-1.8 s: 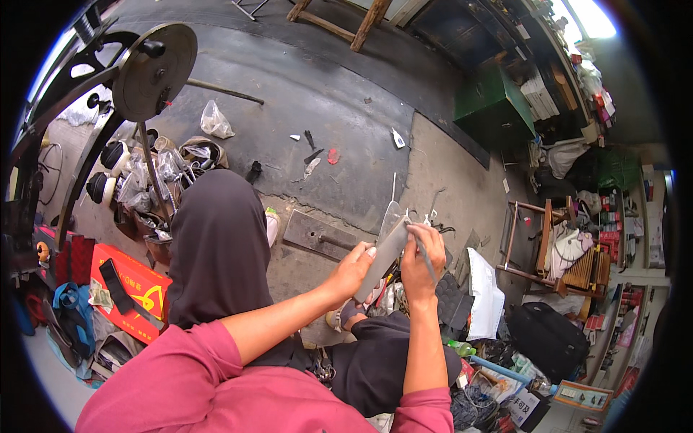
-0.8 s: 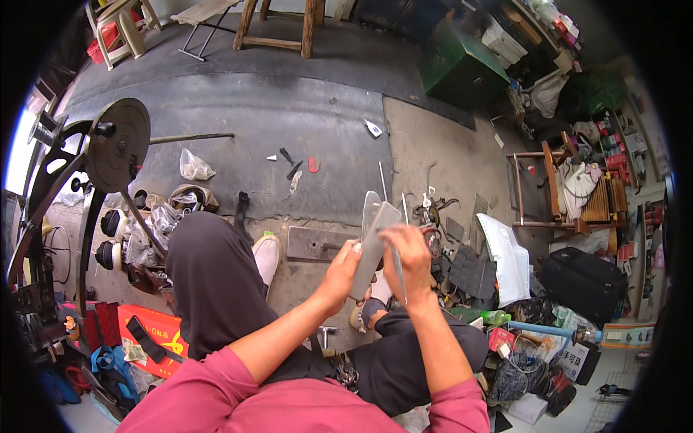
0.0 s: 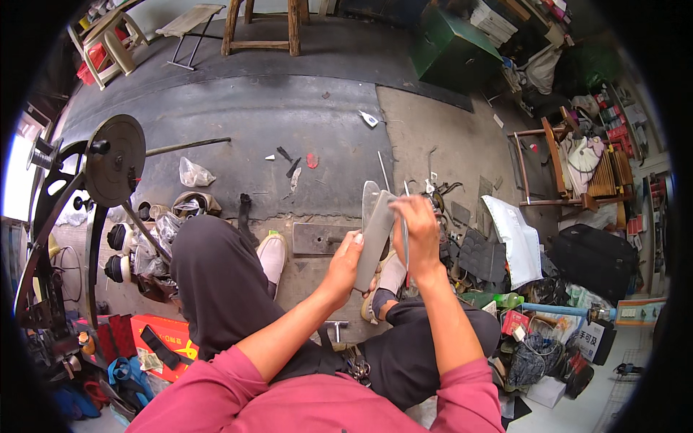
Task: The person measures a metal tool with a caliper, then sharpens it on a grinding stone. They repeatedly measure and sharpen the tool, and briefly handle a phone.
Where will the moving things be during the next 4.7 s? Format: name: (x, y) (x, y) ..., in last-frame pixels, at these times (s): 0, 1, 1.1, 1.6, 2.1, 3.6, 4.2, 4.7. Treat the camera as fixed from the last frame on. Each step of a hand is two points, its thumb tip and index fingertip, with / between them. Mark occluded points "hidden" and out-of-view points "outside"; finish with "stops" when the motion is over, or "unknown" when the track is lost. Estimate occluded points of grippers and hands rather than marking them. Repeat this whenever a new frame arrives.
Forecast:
slim metal blade tool: (405, 240) (390, 263) (398, 243) (409, 223) (410, 243) (406, 251) (413, 231) (403, 259)
right hand: (401, 221)/(394, 211) (389, 227)/(381, 219) (392, 224)/(386, 215) (398, 219)/(393, 211) (392, 221)/(389, 218) (398, 225)/(392, 221) (407, 221)/(401, 213) (395, 230)/(389, 225)

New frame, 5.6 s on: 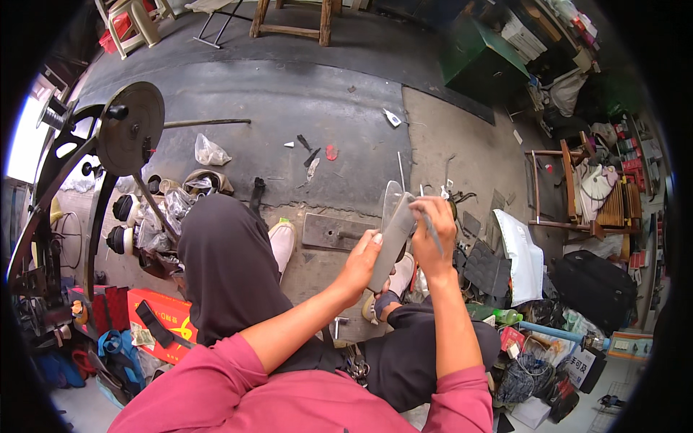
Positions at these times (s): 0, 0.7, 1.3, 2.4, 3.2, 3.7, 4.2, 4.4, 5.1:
slim metal blade tool: (431, 229) (428, 235) (415, 261) (415, 259) (408, 263) (427, 232) (423, 238) (422, 250) (413, 264)
right hand: (418, 221)/(416, 213) (417, 220)/(412, 215) (412, 232)/(404, 224) (416, 237)/(409, 224) (407, 235)/(401, 228) (416, 223)/(411, 218) (416, 223)/(412, 217) (410, 232)/(404, 223) (411, 233)/(406, 226)

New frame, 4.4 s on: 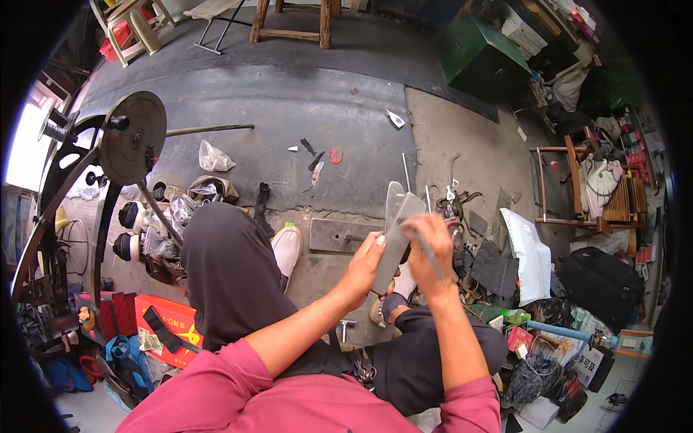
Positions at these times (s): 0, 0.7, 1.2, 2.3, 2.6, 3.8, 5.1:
slim metal blade tool: (428, 252) (419, 267) (442, 233) (425, 253) (417, 258) (427, 255) (443, 230)
right hand: (415, 234)/(408, 226) (417, 236)/(411, 229) (426, 227)/(422, 220) (415, 232)/(410, 225) (410, 231)/(405, 227) (416, 233)/(412, 227) (424, 227)/(421, 221)

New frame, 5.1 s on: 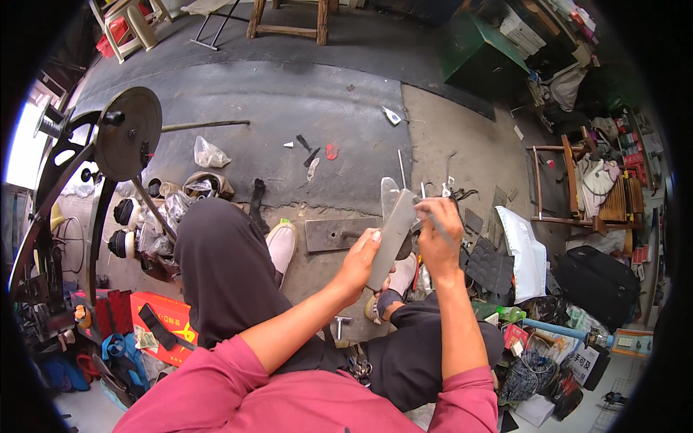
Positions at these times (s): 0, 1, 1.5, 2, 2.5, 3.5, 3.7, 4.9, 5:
slim metal blade tool: (439, 227) (422, 251) (438, 223) (422, 241) (413, 250) (421, 231) (421, 236) stops
right hand: (419, 224)/(416, 218) (415, 228)/(409, 220) (420, 220)/(416, 211) (412, 224)/(405, 216) (408, 224)/(403, 218) (411, 220)/(407, 210) (407, 223)/(402, 215) (417, 226)/(412, 216) (417, 225)/(412, 215)

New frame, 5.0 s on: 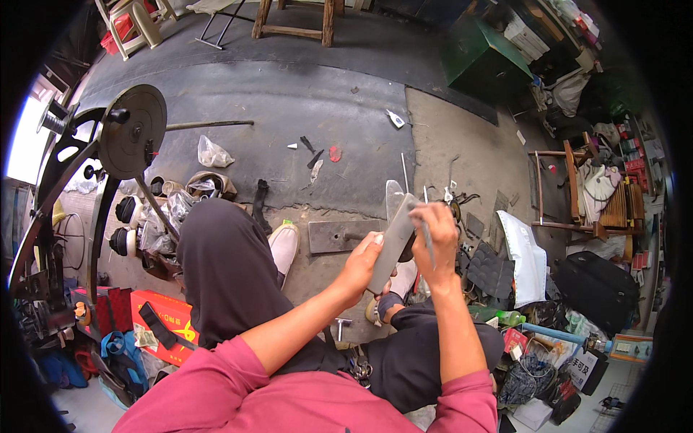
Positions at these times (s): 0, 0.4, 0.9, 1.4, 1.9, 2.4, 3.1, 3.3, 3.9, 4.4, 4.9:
slim metal blade tool: (428, 239) (428, 239) (412, 262) (425, 245) (433, 226) (417, 250) (437, 230) (426, 260) (434, 240) (422, 264) (432, 249)
right hand: (420, 228)/(416, 219) (421, 229)/(416, 218) (413, 238)/(404, 228) (417, 229)/(411, 221) (420, 223)/(416, 214) (411, 233)/(406, 222) (423, 222)/(421, 217) (413, 236)/(409, 231) (422, 227)/(419, 222) (410, 234)/(408, 232) (416, 233)/(413, 228)

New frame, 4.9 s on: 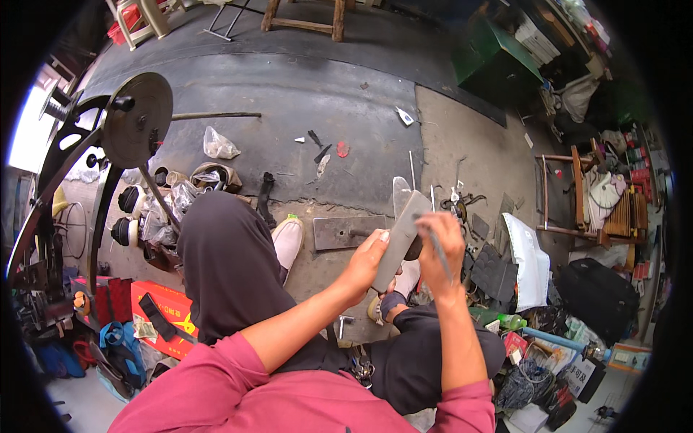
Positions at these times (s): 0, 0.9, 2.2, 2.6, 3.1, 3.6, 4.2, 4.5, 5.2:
slim metal blade tool: (439, 249) (444, 231) (417, 261) (417, 260) (438, 232) (429, 235) (424, 253) (424, 265) (433, 231)
right hand: (423, 232)/(421, 227) (431, 225)/(426, 216) (412, 230)/(407, 226) (414, 230)/(407, 225) (427, 222)/(422, 212) (427, 222)/(423, 210) (413, 232)/(410, 226) (419, 236)/(414, 230) (429, 220)/(425, 207)

